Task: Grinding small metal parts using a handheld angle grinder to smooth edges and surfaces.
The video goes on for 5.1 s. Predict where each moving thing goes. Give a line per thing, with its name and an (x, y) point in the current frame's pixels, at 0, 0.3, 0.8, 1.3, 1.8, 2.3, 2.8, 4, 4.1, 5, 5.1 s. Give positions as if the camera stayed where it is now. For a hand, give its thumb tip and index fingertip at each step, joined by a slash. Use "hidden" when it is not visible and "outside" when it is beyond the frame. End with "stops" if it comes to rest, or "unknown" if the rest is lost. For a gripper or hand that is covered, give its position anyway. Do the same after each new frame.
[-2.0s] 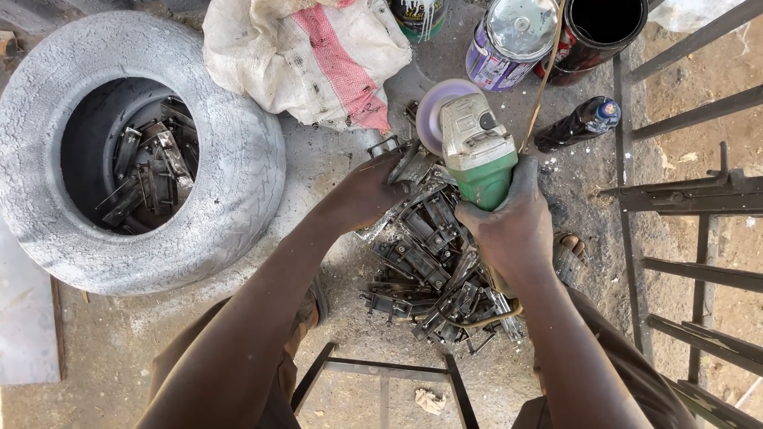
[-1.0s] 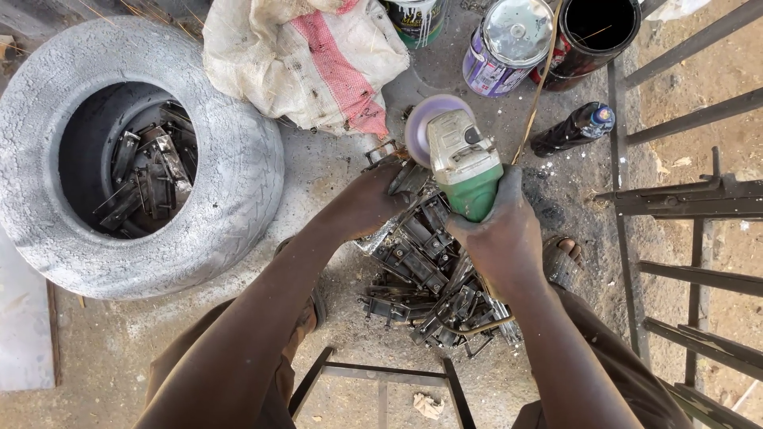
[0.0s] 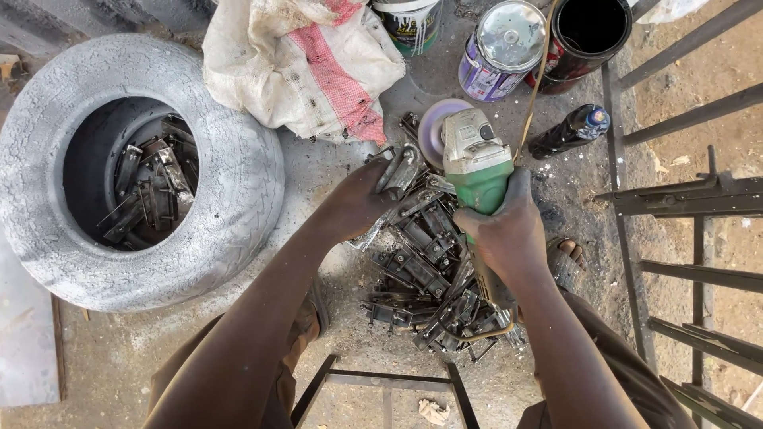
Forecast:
green angle grinder: (479, 175) (477, 178) (430, 203) (435, 198) (432, 197) (425, 202) (427, 206) (422, 211) stops
rectangular metal bracket with rod: (393, 185) (378, 171) (338, 141) (324, 130) (332, 147) (330, 147) (329, 144) (327, 145) (327, 145) (322, 138) (321, 139)
left hand: (393, 195)/(395, 177) (380, 148)/(375, 156) (331, 123)/(335, 137) (306, 108)/(312, 122) (312, 129)/(316, 139) (310, 125)/(317, 140) (308, 127)/(312, 142) (314, 121)/(316, 143) (315, 122)/(318, 146) (309, 116)/(312, 136) (306, 118)/(312, 135)
right hand: (463, 217)/(498, 183) (459, 220)/(495, 185) (426, 247)/(450, 207) (427, 243)/(452, 195) (434, 238)/(458, 194) (430, 240)/(450, 200) (425, 246)/(449, 203) (416, 246)/(447, 206) (416, 246)/(445, 206) (416, 250)/(443, 215) (418, 252)/(445, 215)

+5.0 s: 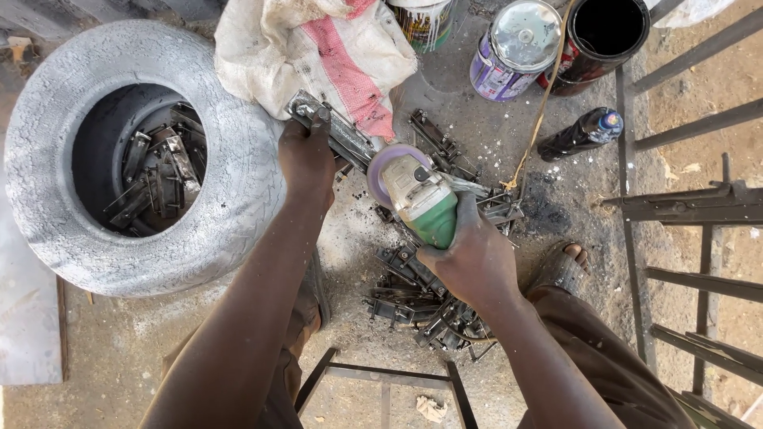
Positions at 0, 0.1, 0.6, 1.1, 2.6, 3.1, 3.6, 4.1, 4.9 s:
green angle grinder: (427, 209) (429, 210) (434, 210) (454, 199) (473, 212) (495, 192) (503, 182) (477, 182) (464, 187)
rectangular metal bracket with rod: (334, 131) (333, 132) (338, 135) (343, 131) (370, 250) (370, 195) (392, 188) (396, 168) (391, 166)
left hand: (322, 109)/(324, 129) (319, 110)/(324, 128) (326, 115)/(329, 129) (328, 112)/(325, 122) (370, 271)/(353, 255) (382, 210)/(357, 201) (362, 154)/(383, 177) (374, 140)/(395, 162) (368, 138)/(389, 159)
right hand: (424, 247)/(453, 213) (426, 249)/(454, 214) (424, 250)/(451, 214) (439, 242)/(466, 208) (449, 238)/(467, 211) (446, 215)/(485, 193) (469, 209)/(507, 185) (447, 222)/(484, 188) (444, 234)/(481, 189)

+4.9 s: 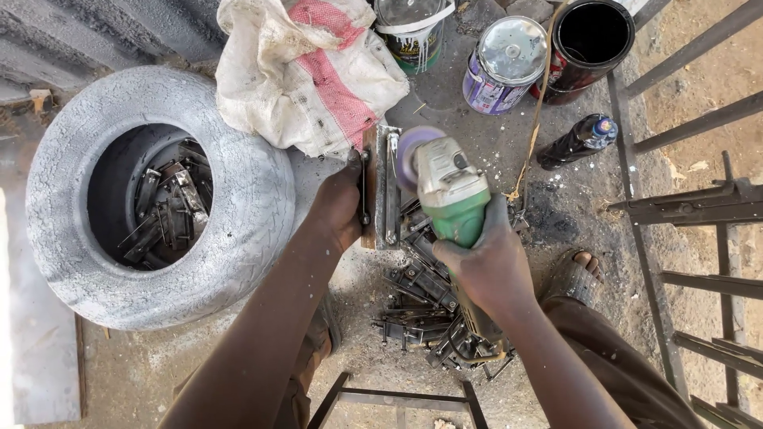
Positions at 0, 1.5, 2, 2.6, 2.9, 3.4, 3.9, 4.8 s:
green angle grinder: (454, 203) (426, 226) (432, 225) (488, 191) (488, 188) (476, 190) (490, 188) (456, 210)
rectangular metal bracket with rod: (381, 187) (334, 148) (333, 149) (354, 171) (400, 188) (403, 202) (407, 199) (383, 181)
left hand: (358, 162)/(379, 180) (331, 130)/(332, 138) (316, 126)/(327, 131) (353, 142)/(365, 152) (425, 203)/(411, 183) (427, 226)/(419, 198) (423, 213)/(414, 209) (330, 136)/(384, 157)
right hand: (438, 250)/(472, 203) (427, 273)/(454, 225) (424, 268)/(456, 231) (462, 235)/(505, 200) (473, 235)/(512, 200) (463, 237)/(500, 201) (471, 225)/(512, 198) (447, 254)/(474, 213)

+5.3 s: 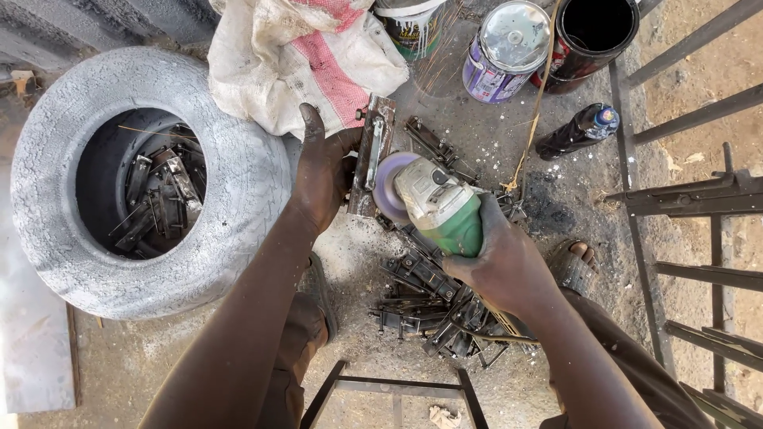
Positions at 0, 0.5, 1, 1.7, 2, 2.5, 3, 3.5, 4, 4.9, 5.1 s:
green angle grinder: (445, 214) (450, 213) (512, 167) (520, 175) (522, 173) (537, 167) (555, 162) (549, 162) (528, 168) (439, 220) (427, 241)
rectangular metal bracket with rod: (372, 157) (372, 156) (415, 210) (338, 178) (321, 179) (351, 191) (359, 133) (362, 109) (392, 198) (346, 162) (336, 149)
left hand: (317, 114)/(381, 126) (295, 116)/(380, 134) (400, 161)/(426, 182) (338, 185)/(335, 177) (319, 174)/(312, 171) (328, 177)/(324, 175) (296, 129)/(325, 134) (326, 125)/(342, 127) (377, 148)/(398, 169) (316, 130)/(349, 127) (314, 130)/(333, 122)
right hand: (440, 264)/(462, 211) (449, 267)/(467, 213) (490, 209)/(532, 179) (490, 203)/(529, 178) (494, 202)/(530, 179) (495, 190)/(537, 172) (516, 182)/(560, 167) (505, 178)/(546, 164) (485, 198)/(530, 165) (439, 267)/(460, 212) (436, 293)/(449, 237)

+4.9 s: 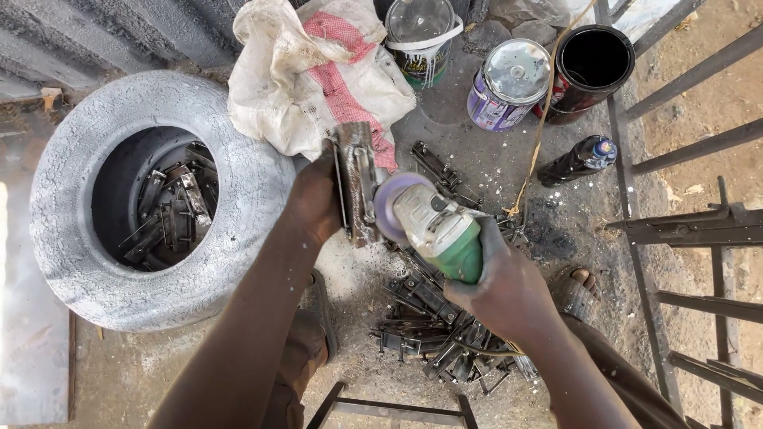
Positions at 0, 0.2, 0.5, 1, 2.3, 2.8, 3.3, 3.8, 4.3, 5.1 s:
green angle grinder: (444, 241) (431, 261) (434, 262) (518, 213) (550, 210) (504, 224) (497, 207) (479, 208) (476, 214) (443, 248)
rectangular metal bracket with rod: (356, 182) (348, 170) (299, 159) (177, 201) hidden hidden hidden hidden hidden hidden
rectangular metal bracket with rod: hidden hidden hidden hidden (385, 203) (383, 219) (411, 220) (403, 226) (397, 206) (358, 166)
left hand: (330, 152)/(361, 150) (328, 152)/(346, 145) (264, 125)/(297, 130) (272, 161)/(280, 155) (397, 216)/(377, 205) (367, 198)/(366, 200) (398, 197)/(404, 203) (394, 197)/(395, 203) (389, 173)/(396, 183) (338, 134)/(357, 152)
right hand: (442, 286)/(464, 234) (439, 312)/(453, 257) (439, 310)/(461, 271) (503, 259)/(531, 228) (516, 243)/(550, 222) (474, 256)/(508, 231) (479, 251)/(515, 222) (465, 250)/(499, 214) (461, 260)/(491, 223) (437, 298)/(449, 238)

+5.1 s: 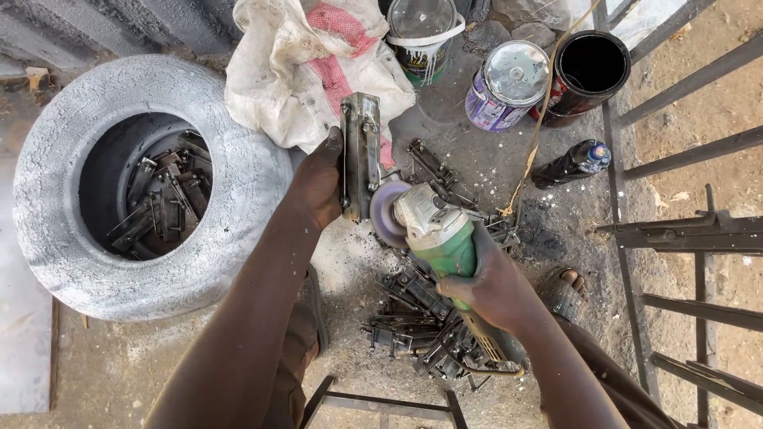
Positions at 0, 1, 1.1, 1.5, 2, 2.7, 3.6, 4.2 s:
green angle grinder: (441, 242) (442, 247) (447, 241) (455, 227) (438, 240) (446, 232) (448, 228) (474, 216)
rectangular metal bracket with rod: (360, 157) (355, 150) (347, 144) (358, 148) (348, 152) (347, 155) (360, 158) (407, 203)
left hand: (341, 125)/(359, 144) (335, 131)/(353, 137) (323, 119)/(349, 127) (352, 126)/(357, 136) (336, 132)/(344, 146) (332, 136)/(344, 149) (347, 139)/(354, 144) (389, 195)/(386, 173)
right hand: (434, 291)/(448, 232) (428, 296)/(445, 240) (436, 288)/(456, 244) (445, 271)/(473, 237) (435, 283)/(460, 242) (447, 274)/(472, 232) (444, 272)/(472, 235) (460, 259)/(492, 227)

